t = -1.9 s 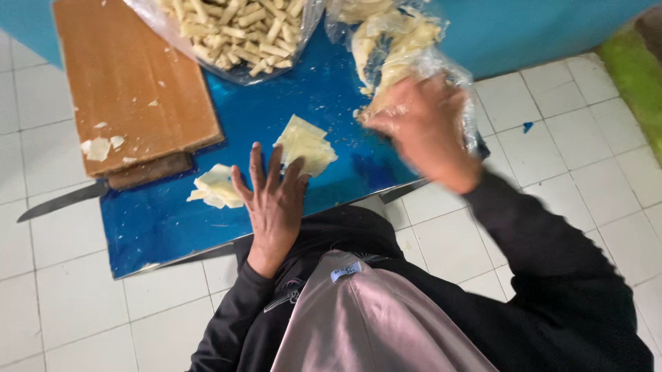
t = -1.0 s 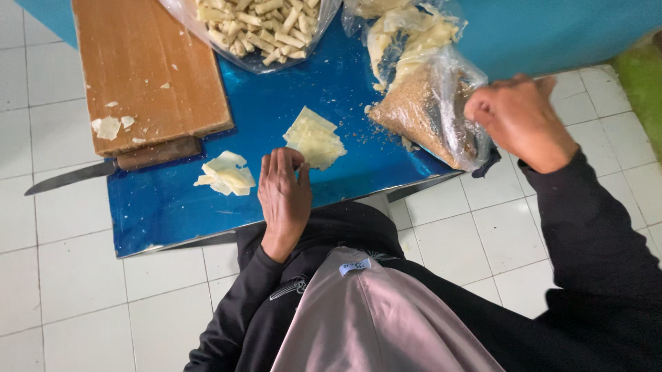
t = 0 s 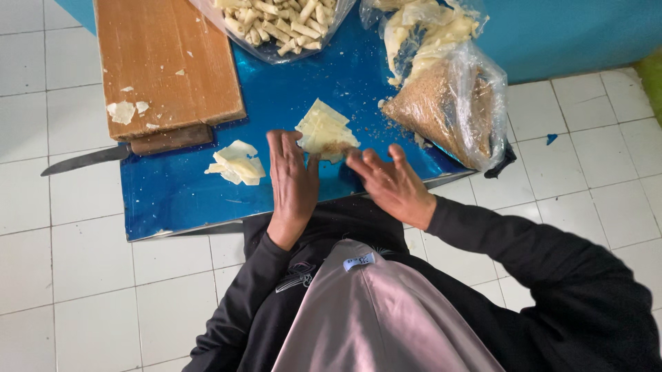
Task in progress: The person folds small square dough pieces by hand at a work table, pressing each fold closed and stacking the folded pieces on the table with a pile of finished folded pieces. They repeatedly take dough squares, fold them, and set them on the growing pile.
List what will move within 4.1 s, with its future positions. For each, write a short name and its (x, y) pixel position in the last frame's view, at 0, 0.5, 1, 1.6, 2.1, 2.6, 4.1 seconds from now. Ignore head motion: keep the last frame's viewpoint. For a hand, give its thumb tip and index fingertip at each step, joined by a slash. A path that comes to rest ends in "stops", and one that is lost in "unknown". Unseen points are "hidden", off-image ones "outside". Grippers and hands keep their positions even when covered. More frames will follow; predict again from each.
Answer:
left hand: (315, 158)/(301, 136) (315, 155)/(307, 148) (325, 155)/(317, 142) (332, 168)/(328, 146) (322, 139)/(324, 137) (325, 140)/(323, 137) (321, 141)/(318, 123)
right hand: (377, 175)/(372, 170) (354, 141)/(359, 137) (356, 143)/(345, 134) (347, 138)/(346, 134) (344, 151)/(335, 141) (334, 138)/(338, 129) (337, 132)/(332, 121)

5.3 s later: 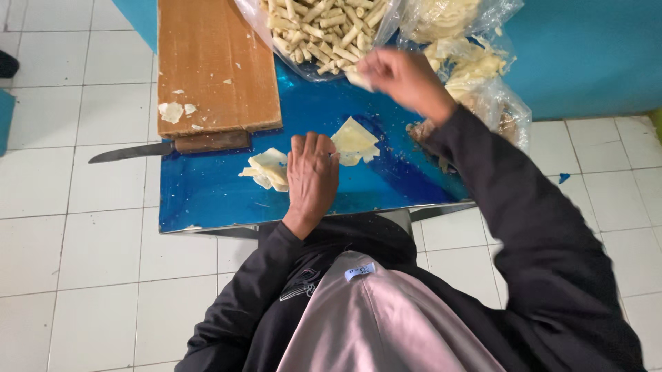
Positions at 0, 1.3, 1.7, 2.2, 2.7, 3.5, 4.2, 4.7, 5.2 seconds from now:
left hand: (337, 157)/(330, 150) (333, 157)/(333, 139) (337, 155)/(332, 134) (349, 169)/(343, 139) (345, 164)/(346, 139) (342, 144)/(344, 144) (350, 149)/(346, 142) (349, 151)/(346, 137) (343, 148)/(346, 134)
right hand: (366, 75)/(371, 71) (489, 154)/(480, 153) (376, 140)/(375, 136) (379, 159)/(354, 150) (373, 154)/(379, 149) (360, 152)/(361, 145) (354, 147)/(355, 142) (355, 141)/(355, 136) (356, 140)/(354, 132)

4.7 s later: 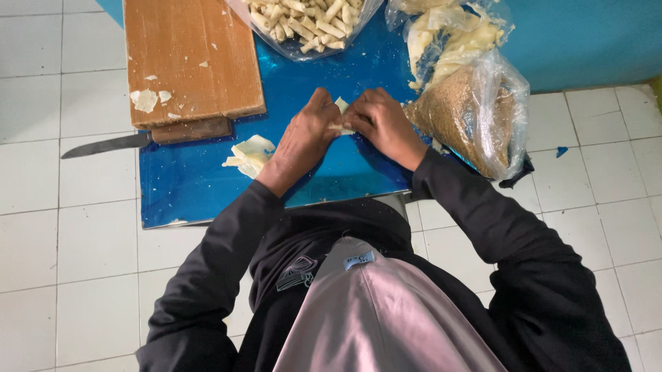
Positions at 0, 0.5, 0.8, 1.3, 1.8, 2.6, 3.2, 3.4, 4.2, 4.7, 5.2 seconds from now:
pale square dough wrapper: (340, 123) (339, 122) (338, 118) (339, 106) (339, 108) (371, 89) (352, 104) hidden hidden hidden hidden
left hand: (340, 133)/(336, 119) (334, 131)/(336, 116) (336, 124)/(333, 109) (331, 151)/(330, 129) (330, 149)/(331, 130) (329, 148)/(331, 130) (329, 147)/(331, 131) (326, 147)/(328, 131) (323, 130)/(314, 122) (324, 126)/(318, 114) (329, 118)/(323, 105)
right hand: (346, 123)/(346, 118) (347, 122)/(345, 113) (349, 122)/(348, 113) (358, 106)/(338, 92) (345, 110)/(337, 103) (378, 91)/(372, 79) (351, 113)/(363, 122) (351, 106)/(358, 107) (502, 137)/(489, 137) (494, 141)/(490, 136) (338, 118)/(343, 116)

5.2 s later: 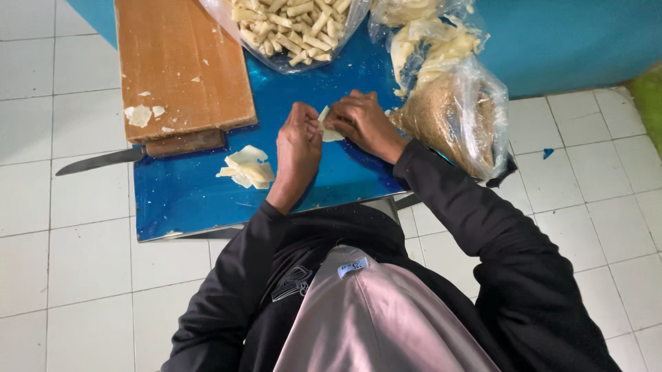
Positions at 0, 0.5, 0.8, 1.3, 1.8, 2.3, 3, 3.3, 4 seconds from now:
pale square dough wrapper: (330, 126) (335, 125) (338, 123) (334, 124) (333, 120) (331, 121) (331, 121) (333, 119) (327, 109)
left hand: (319, 127)/(313, 116) (327, 140)/(326, 119) (325, 132)/(326, 116) (325, 134)/(329, 124) (326, 121)/(325, 121) (331, 130)/(327, 127) (325, 119)/(324, 117) (329, 121)/(326, 115) (254, 149)/(245, 137)
right hand: (329, 127)/(333, 126) (380, 133)/(347, 123) (374, 148)/(353, 144) (346, 139)/(343, 125) (342, 118)/(345, 115) (336, 131)/(335, 124) (338, 128)/(338, 120) (339, 123)/(337, 117) (353, 117)/(328, 96)

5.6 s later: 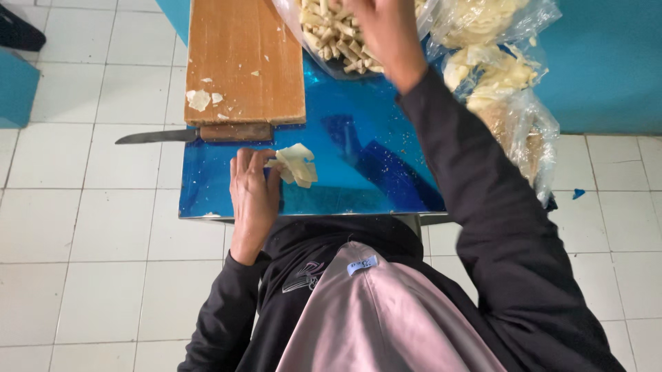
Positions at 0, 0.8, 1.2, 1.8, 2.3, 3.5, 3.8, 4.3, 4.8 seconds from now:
pale square dough wrapper: (297, 162) (340, 148) (349, 137) (357, 145) (366, 147) stops
torn, crumpled dough wrapper: (292, 167) (332, 159) (352, 160) (294, 170) (284, 162) stops
left hand: (279, 170)/(271, 153) (312, 163)/(308, 157) (329, 173)/(326, 168) (280, 170)/(289, 141) (348, 170)/(356, 147) (360, 184)/(359, 153) stops

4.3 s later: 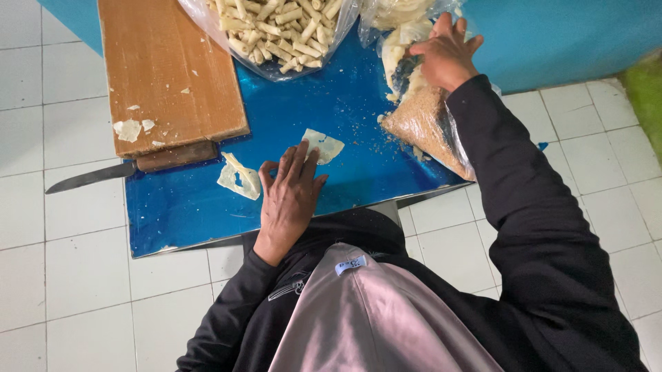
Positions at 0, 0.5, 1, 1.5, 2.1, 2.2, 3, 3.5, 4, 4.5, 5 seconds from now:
left hand: (323, 179)/(313, 150) (326, 183)/(315, 153) (330, 185)/(317, 156) (327, 184)/(317, 155) (325, 187)/(317, 162) (325, 187)/(316, 162) (325, 186)/(316, 161) (326, 186)/(316, 161) (317, 181)/(311, 157) (308, 162)/(291, 154) (305, 161)/(299, 151)
right hand: (435, 64)/(409, 58) (393, 110)/(363, 117) (354, 149)/(323, 134) (347, 146)/(322, 132) (347, 134)/(310, 129) (344, 129)/(308, 124) (350, 131)/(327, 132) (370, 146)/(330, 140) (490, 111)/(471, 111) (476, 150)/(470, 150) (341, 148)/(344, 147)

